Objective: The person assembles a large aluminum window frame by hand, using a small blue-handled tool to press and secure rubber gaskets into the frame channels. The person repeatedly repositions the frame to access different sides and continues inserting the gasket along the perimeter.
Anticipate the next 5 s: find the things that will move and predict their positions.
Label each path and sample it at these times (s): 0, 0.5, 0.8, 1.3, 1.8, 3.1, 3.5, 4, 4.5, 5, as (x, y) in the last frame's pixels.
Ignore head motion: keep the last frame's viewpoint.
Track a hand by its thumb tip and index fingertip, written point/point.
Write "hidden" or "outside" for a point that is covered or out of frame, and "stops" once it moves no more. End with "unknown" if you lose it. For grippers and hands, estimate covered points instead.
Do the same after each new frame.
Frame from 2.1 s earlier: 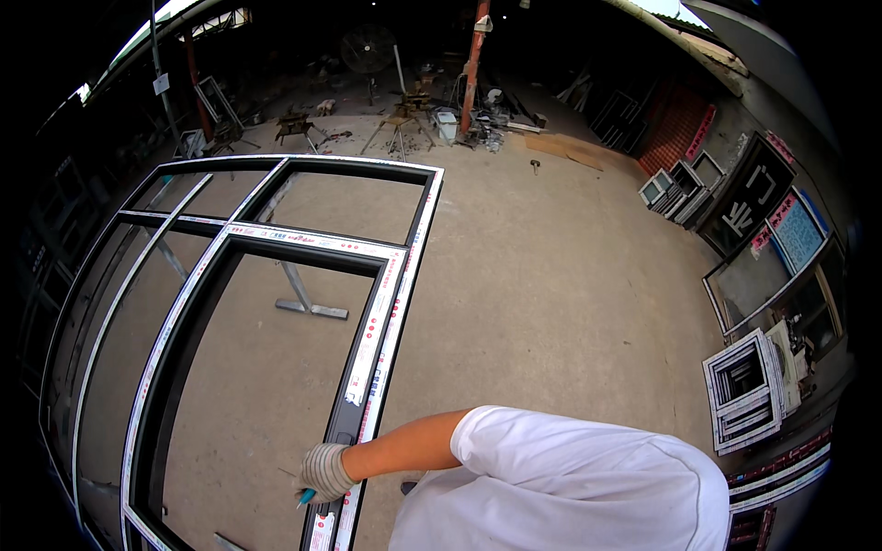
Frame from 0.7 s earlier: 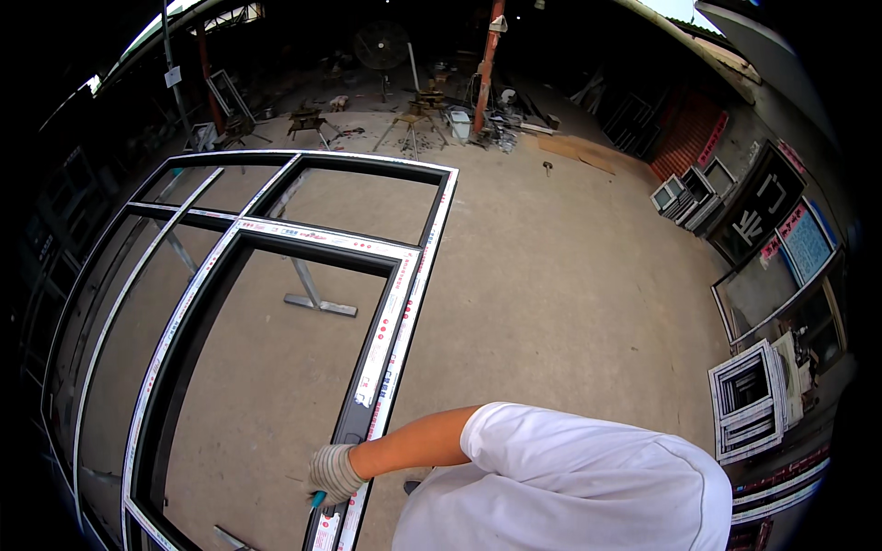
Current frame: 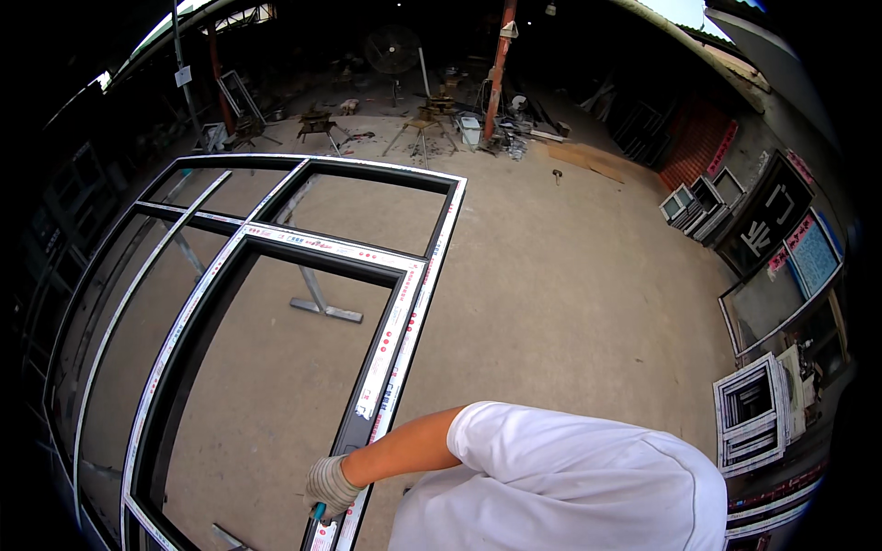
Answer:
blue-handled screwdriver: (317, 508) (313, 511) (307, 513) (299, 486) (290, 476) stops
hinged aluminum window sash with black handle: (265, 399) (257, 402) (255, 406) (256, 536) (262, 534) (265, 531) (266, 529) (259, 528) (262, 527) (253, 523)
right hand: (328, 517)/(328, 510) (322, 516)/(327, 509) (316, 517)/(325, 506) (296, 501)/(315, 489) (287, 489)/(310, 478) (286, 494)/(308, 481) (286, 493)/(308, 479) stops

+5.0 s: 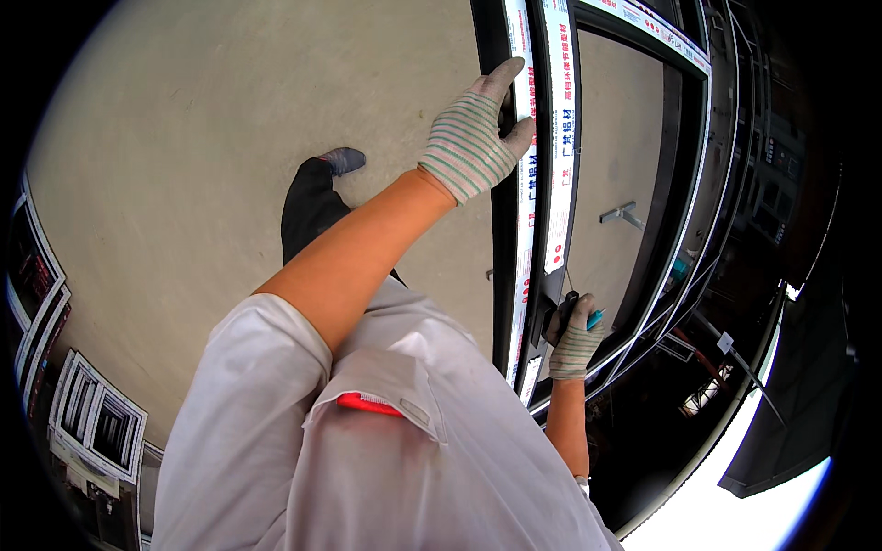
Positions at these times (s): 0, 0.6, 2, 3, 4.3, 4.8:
blue-handled screwdriver: (591, 317) (601, 318) (600, 323) (598, 322) (440, 397) (546, 344)
hinged aluminum window sash with black handle: (613, 200) (619, 195) (609, 196) (621, 197) (608, 296) (602, 305)
left hand: (526, 125)/(513, 64) (532, 128)/(516, 60) (524, 107)/(523, 84) (538, 133)/(523, 66) (522, 309)/(537, 299) (515, 292)/(526, 276)
right hand: (588, 292)/(572, 316) (592, 294)/(577, 322) (596, 297)/(579, 317) (592, 295)/(575, 317) (454, 391)/(446, 387) (550, 342)/(548, 336)

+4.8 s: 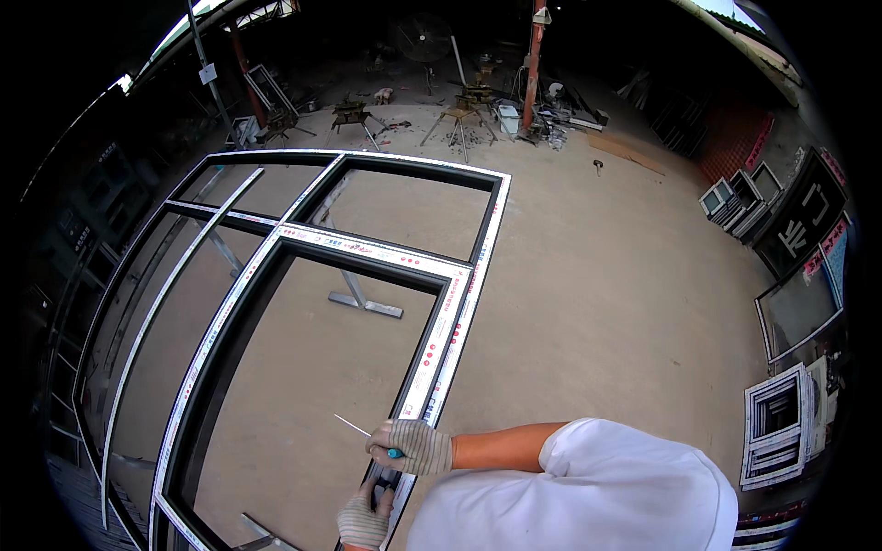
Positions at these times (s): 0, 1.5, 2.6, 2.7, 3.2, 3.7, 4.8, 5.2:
blue-handled screwdriver: (383, 446) (367, 495) (328, 509) (326, 511) (334, 513) (327, 522) (320, 527) (335, 516)
hinged aluminum window sash with black handle: (303, 393) (328, 393) (322, 365) (322, 366) (324, 360) (319, 370) (317, 369) (327, 371)
left hand: (391, 495)/(374, 485) (356, 479)/(370, 491) (322, 492)/(336, 514) (320, 494)/(333, 516) (328, 495)/(338, 516) (336, 519)/(332, 523) (338, 532)/(326, 526) (339, 509)/(338, 516)
right hand: (379, 455)/(377, 450) (456, 364)/(471, 336) (438, 366)/(452, 339) (438, 365)/(451, 339) (448, 340)/(454, 323) (454, 316)/(457, 318) (461, 328)/(456, 329) (458, 332)/(456, 333)

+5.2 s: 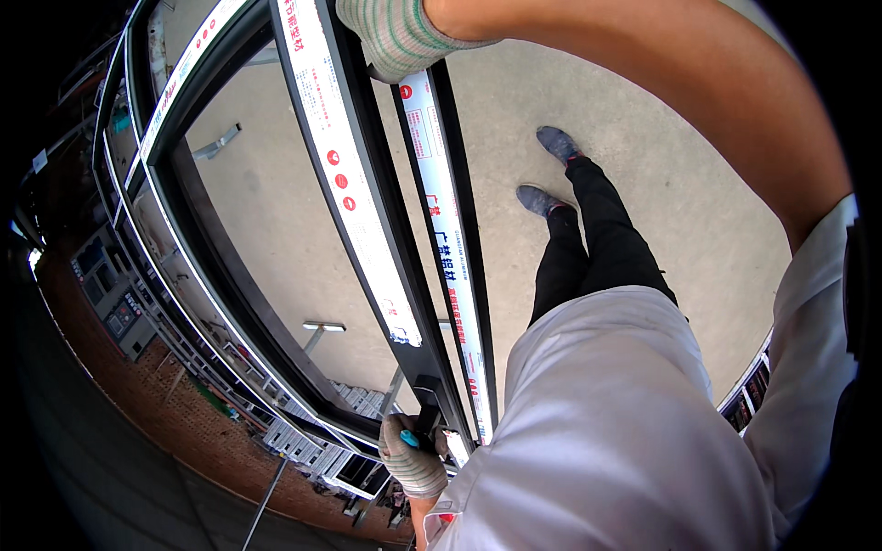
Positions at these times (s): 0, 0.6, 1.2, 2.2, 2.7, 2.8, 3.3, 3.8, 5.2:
hinged aluminum window sash with black handle: (287, 248) (290, 252) (288, 249) (271, 246) (255, 248) (257, 251) (278, 239) (286, 245) (286, 252)
left hand: (410, 419)/(411, 435) (395, 414)/(411, 430) (391, 414)/(414, 427) (392, 418)/(409, 433) (385, 421)/(406, 434) (387, 421)/(408, 434) (395, 423)/(411, 436) (417, 431)/(409, 438) (426, 433)/(416, 442)
right hand: (412, 46)/(412, 45) (392, 51)/(395, 36) (392, 51)/(391, 29) (395, 41)/(369, 28) (396, 35)/(376, 40) (392, 42)/(373, 43) (388, 40)/(393, 33) (400, 39)/(414, 33) (403, 24)/(388, 9)

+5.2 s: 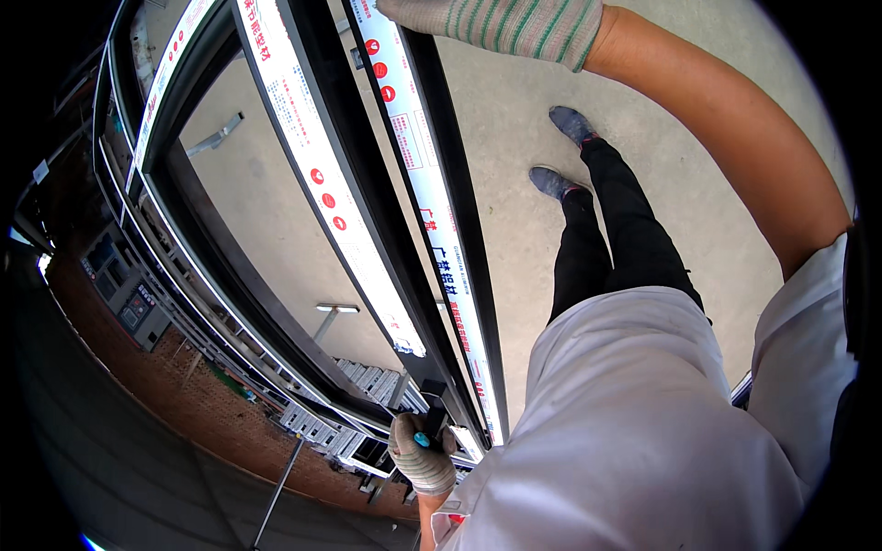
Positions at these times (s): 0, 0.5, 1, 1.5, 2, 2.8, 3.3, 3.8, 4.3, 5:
blue-handled screwdriver: (420, 438) (410, 436) (407, 439) (405, 443) (407, 434) (418, 434) (426, 426) (447, 399) (452, 389) (427, 384)
hinged aluminum window sash with black handle: (287, 245) (259, 242) (252, 244) (246, 248) (260, 241) (280, 239) (275, 236) (289, 244) (277, 303) (336, 358)
left hand: (431, 427)/(420, 436) (393, 413)/(413, 429) (395, 416)/(416, 426) (391, 416)/(413, 423) (389, 413)/(409, 423) (434, 422)/(409, 411) (410, 407)/(427, 422) (421, 392)/(446, 400) (430, 387)/(446, 387) (415, 391)/(430, 381)
right hand: (394, 2)/outside outside outside (406, 11)/(352, 0) (362, 99)/(345, 25) (356, 85)/(351, 11) (365, 82)/(356, 10) (422, 25)/outside (446, 35)/outside (464, 316)/(470, 300)

